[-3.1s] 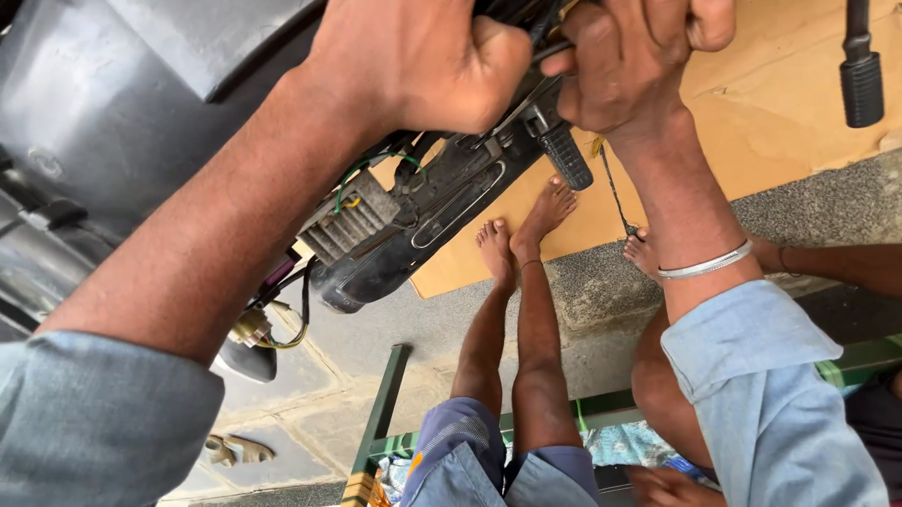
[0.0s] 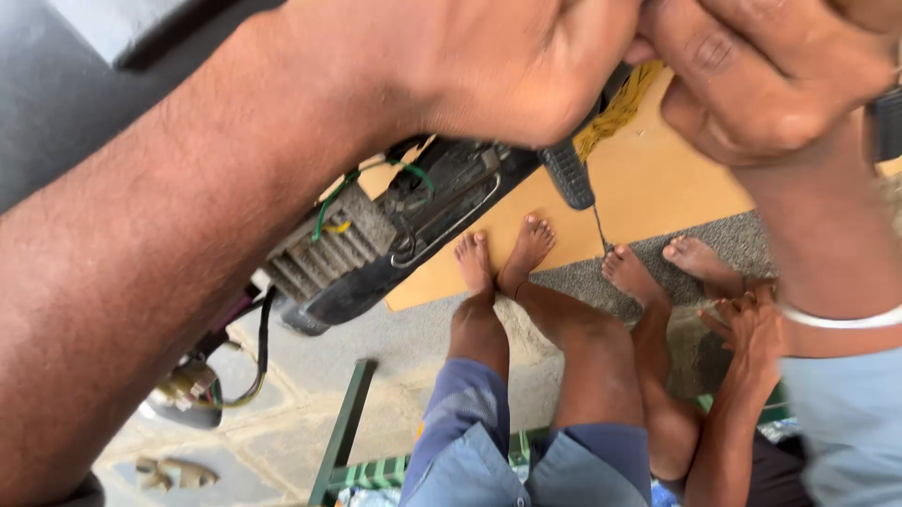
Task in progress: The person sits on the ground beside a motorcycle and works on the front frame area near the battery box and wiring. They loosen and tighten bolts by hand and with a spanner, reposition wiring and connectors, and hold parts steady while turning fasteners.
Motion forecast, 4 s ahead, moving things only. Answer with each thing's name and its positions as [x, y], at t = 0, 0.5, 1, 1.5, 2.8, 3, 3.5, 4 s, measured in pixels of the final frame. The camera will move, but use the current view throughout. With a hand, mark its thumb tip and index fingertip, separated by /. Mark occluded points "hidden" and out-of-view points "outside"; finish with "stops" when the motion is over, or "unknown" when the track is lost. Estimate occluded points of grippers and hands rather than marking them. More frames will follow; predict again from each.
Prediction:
metal spanner: hidden [617, 55] [555, 241] [534, 274] [545, 212] [564, 170] [587, 105] hidden
left hand: [586, 36]/[547, 41] [526, 77]/outside unknown
right hand: [625, 71]/[633, 33] [636, 80]/[634, 70] [563, 265]/[509, 238] [510, 295]/[515, 295] [536, 205]/[533, 197] [565, 158]/[558, 158] [600, 73]/[594, 74] [647, 95]/[622, 112]

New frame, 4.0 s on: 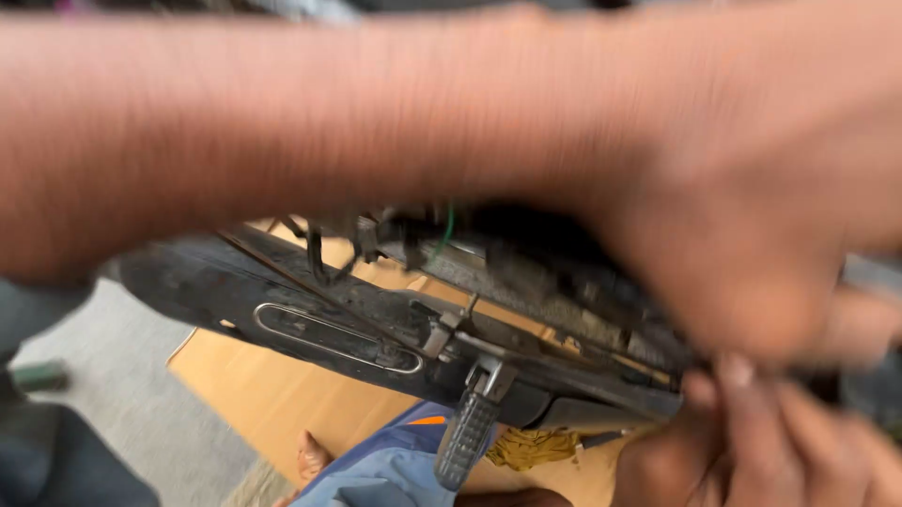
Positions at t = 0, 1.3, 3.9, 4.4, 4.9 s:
metal spanner: hidden [435, 434] [519, 377] [503, 400] [499, 385]
left hand: [797, 300]/[854, 232] [665, 292]/[664, 219] unknown
right hand: [714, 415]/[712, 399] [390, 429]/[396, 428] [516, 361]/[513, 399] [487, 387]/[482, 435] [502, 357]/[492, 385]

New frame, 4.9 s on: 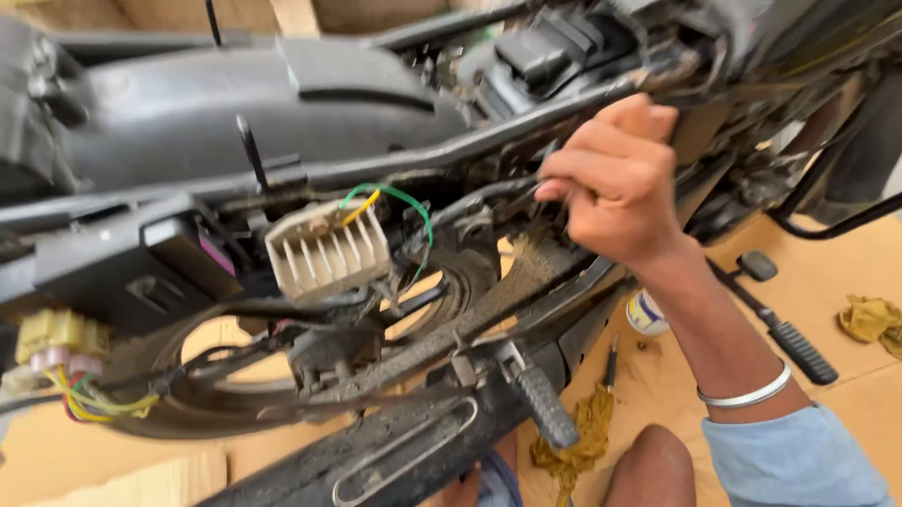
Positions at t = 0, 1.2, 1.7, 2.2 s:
metal spanner: [550, 180] [555, 179] [537, 162] [540, 98]
right hand: [536, 174]/[549, 179] [540, 178]/[565, 168] [536, 156]/[550, 153] [510, 144]/[529, 145]

